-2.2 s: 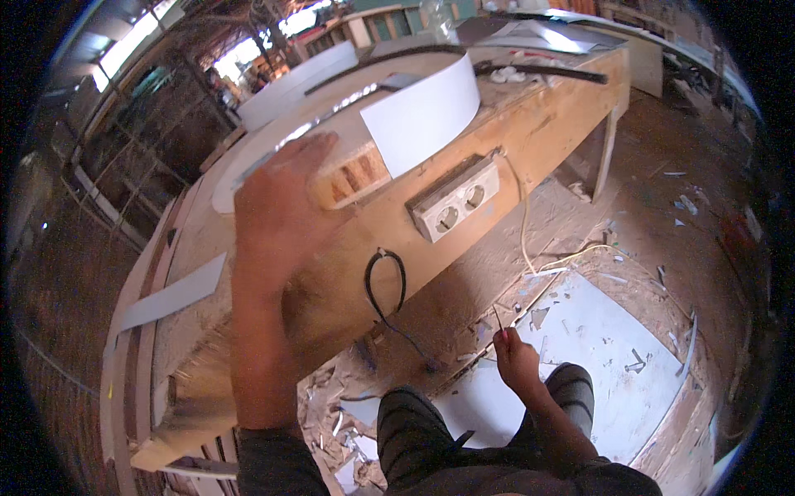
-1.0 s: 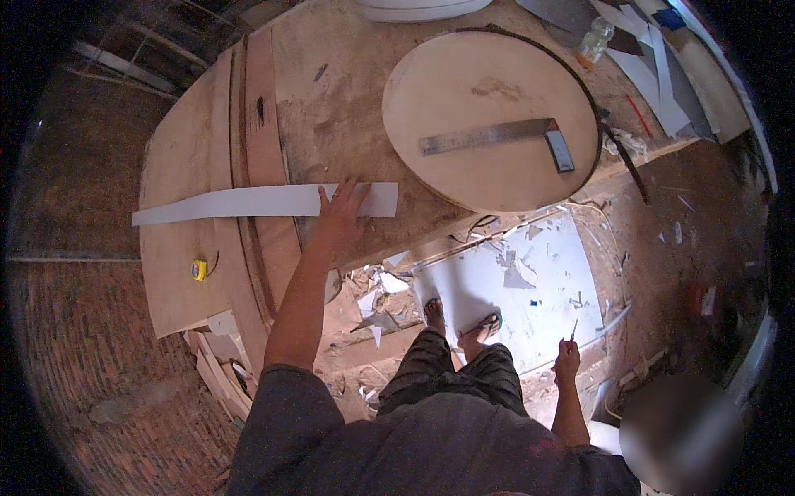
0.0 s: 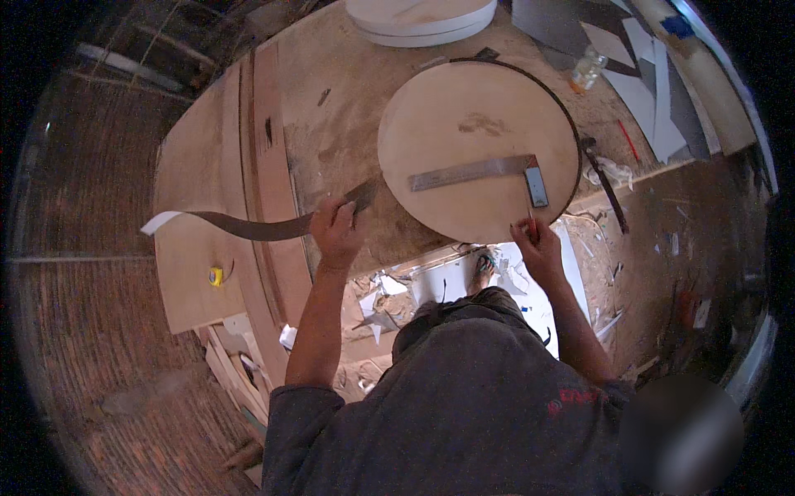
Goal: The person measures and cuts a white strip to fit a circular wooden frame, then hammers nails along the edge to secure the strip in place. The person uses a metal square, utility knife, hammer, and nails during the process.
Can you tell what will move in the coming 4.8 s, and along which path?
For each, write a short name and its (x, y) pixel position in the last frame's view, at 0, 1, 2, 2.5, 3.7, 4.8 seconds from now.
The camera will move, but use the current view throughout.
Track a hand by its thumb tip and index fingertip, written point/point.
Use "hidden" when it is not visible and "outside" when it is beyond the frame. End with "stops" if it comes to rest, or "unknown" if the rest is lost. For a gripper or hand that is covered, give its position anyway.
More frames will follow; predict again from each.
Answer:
long laminate strip, white with dark brown back: (255, 229) (327, 219) (327, 233) stops
metal try square: (487, 169) (488, 173) (483, 221) (472, 213) (470, 192) (473, 185)
red utility knife: (533, 227) (538, 157) (521, 283) (489, 272) (498, 283) (489, 223)
left hand: (355, 212)/(351, 207) (458, 225)/(455, 192) (457, 246)/(462, 214) (452, 243)/(460, 214) (452, 260)/(471, 218) (455, 257)/(476, 218)
right hand: (513, 230)/(518, 231) (523, 175)/(542, 162) (496, 267)/(500, 273) (463, 259)/(465, 264) (493, 280)/(502, 277) (481, 243)/(492, 239)

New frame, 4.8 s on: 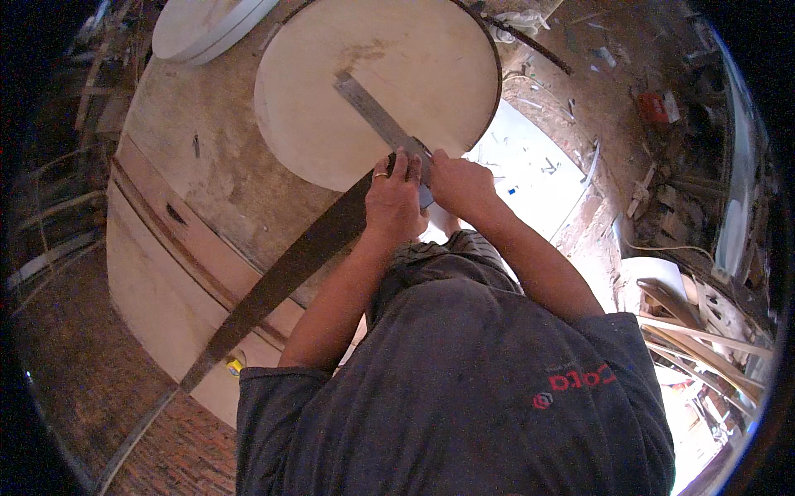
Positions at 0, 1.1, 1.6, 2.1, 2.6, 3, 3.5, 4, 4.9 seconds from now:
red utility knife: (430, 155) (431, 157) (438, 163) (457, 198) (435, 166) (433, 151) (425, 154) (436, 168) (421, 146)
right hand: (436, 180)/(444, 167) (431, 176)/(442, 162) (441, 185)/(449, 173) (465, 213)/(470, 208) (430, 179)/(442, 168) (431, 174)/(442, 161) (435, 174)/(439, 163) (443, 189)/(450, 177) (420, 157)/(430, 146)

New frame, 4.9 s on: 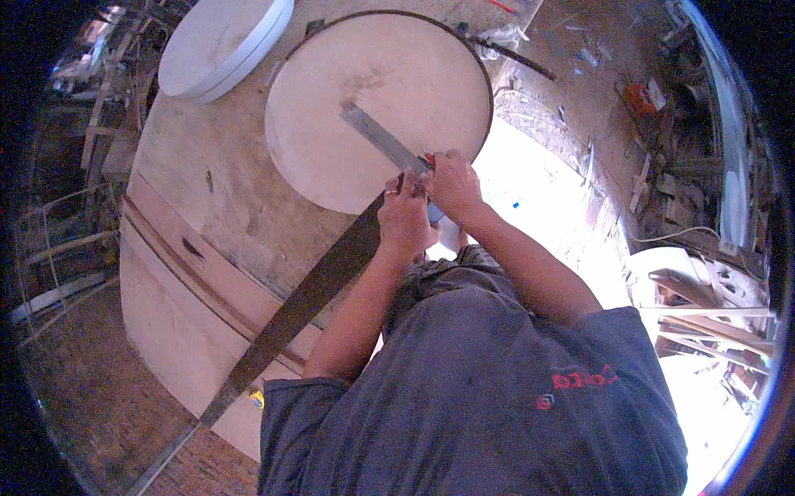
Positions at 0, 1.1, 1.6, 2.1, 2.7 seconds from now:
long laminate strip, white with dark brown back: (302, 306) (303, 304) (305, 300) (297, 274) (287, 295)
metal try square: (393, 149) (399, 146) (403, 152) (366, 147) (362, 136)
red utility knife: (430, 159) (432, 151) (547, 127) (474, 3) (467, 9)
small dark laminate offcut: hidden (437, 160) (525, 138) hidden hidden
left hand: (434, 225)/(422, 176) (441, 223)/(428, 173) (441, 221)/(427, 181) (406, 201)/(392, 167) (396, 184)/(375, 153)
right hand: (428, 174)/(436, 163) (437, 172)/(452, 165) (527, 137)/(534, 143) (469, 12)/(481, 4) (431, 188)/(430, 191)

